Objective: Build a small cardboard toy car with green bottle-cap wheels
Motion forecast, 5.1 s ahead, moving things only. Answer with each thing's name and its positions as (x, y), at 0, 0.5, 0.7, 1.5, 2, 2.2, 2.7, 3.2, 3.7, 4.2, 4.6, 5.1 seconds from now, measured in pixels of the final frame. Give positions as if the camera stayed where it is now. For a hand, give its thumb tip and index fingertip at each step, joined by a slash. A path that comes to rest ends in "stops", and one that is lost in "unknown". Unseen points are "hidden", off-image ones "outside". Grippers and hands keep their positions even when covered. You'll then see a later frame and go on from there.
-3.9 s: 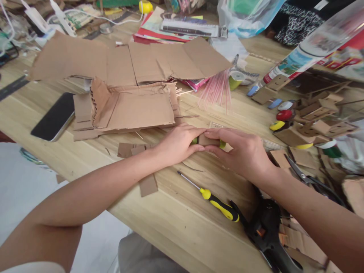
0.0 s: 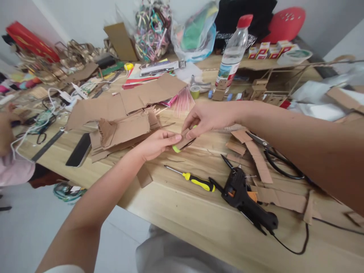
small folded cardboard piece: (185, 139) (186, 145) (192, 148) (206, 164) (185, 173) (178, 172) (192, 139) (215, 121) (219, 124) (214, 126) (217, 130) (216, 130)
cardboard chassis with green bottle-cap wheels: (185, 142) (188, 144) (196, 147) (209, 165) (189, 175) (182, 172) (195, 140) (218, 121) (222, 124) (217, 126) (220, 129) (219, 130)
black hot glue gun: (245, 197) (245, 197) (245, 197) (245, 197) (245, 197) (241, 193) (240, 179) (343, 122) (285, 138) (284, 135) (290, 131) (289, 134)
left hand: (188, 141)/(183, 146) (183, 138)/(191, 139) (184, 141)/(195, 140) (196, 151)/(207, 154) (176, 167)/(192, 169) (168, 167)/(180, 166) (184, 136)/(199, 132) (213, 108)/(220, 114) (220, 109)/(218, 122) (212, 112)/(213, 122) (214, 117)/(213, 123) (214, 116)/(214, 122)
right hand: (181, 140)/(183, 140) (188, 136)/(178, 114) (201, 150)/(195, 122) (212, 168)/(207, 140) (257, 198)/(251, 166) (250, 203)/(240, 193) (253, 188)/(240, 178) (342, 118)/(279, 145) (283, 139)/(247, 155) (287, 136)/(248, 154) (290, 126)/(244, 155) (286, 130)/(251, 164)

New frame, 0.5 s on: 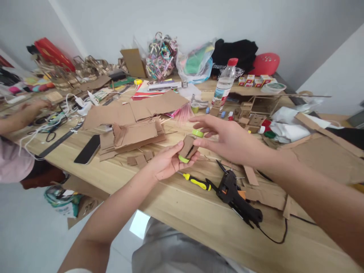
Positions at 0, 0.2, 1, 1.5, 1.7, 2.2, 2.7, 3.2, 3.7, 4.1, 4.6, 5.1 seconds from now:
small folded cardboard piece: (188, 147) (194, 149) (205, 162) (188, 169) (182, 168) (193, 143) (212, 130) (215, 132) (211, 134) (213, 137) stops
cardboard chassis with green bottle-cap wheels: (191, 147) (197, 149) (207, 163) (191, 170) (185, 169) (195, 144) (214, 130) (217, 132) (213, 133) (215, 136) stops
black hot glue gun: (235, 196) (235, 196) (235, 196) (235, 196) (233, 192) (233, 181) (291, 132) (261, 143) (260, 141) stops
left hand: (185, 143)/(193, 143) (187, 145)/(196, 144) (196, 153)/(205, 154) (180, 164)/(194, 164) (173, 164)/(184, 162) (187, 140)/(199, 138) (210, 120)/(216, 125) (216, 120)/(214, 131) (210, 123)/(211, 131) (212, 126)/(211, 132) stops
right hand: (191, 139)/(184, 123) (201, 150)/(197, 129) (209, 162)/(206, 142) (242, 187)/(238, 162) (240, 201)/(232, 193) (243, 188)/(232, 180) (286, 129)/(256, 148) (258, 142)/(236, 157) (260, 141)/(236, 155) (259, 133)/(233, 155) (258, 136)/(238, 162) (256, 136)/(240, 164)

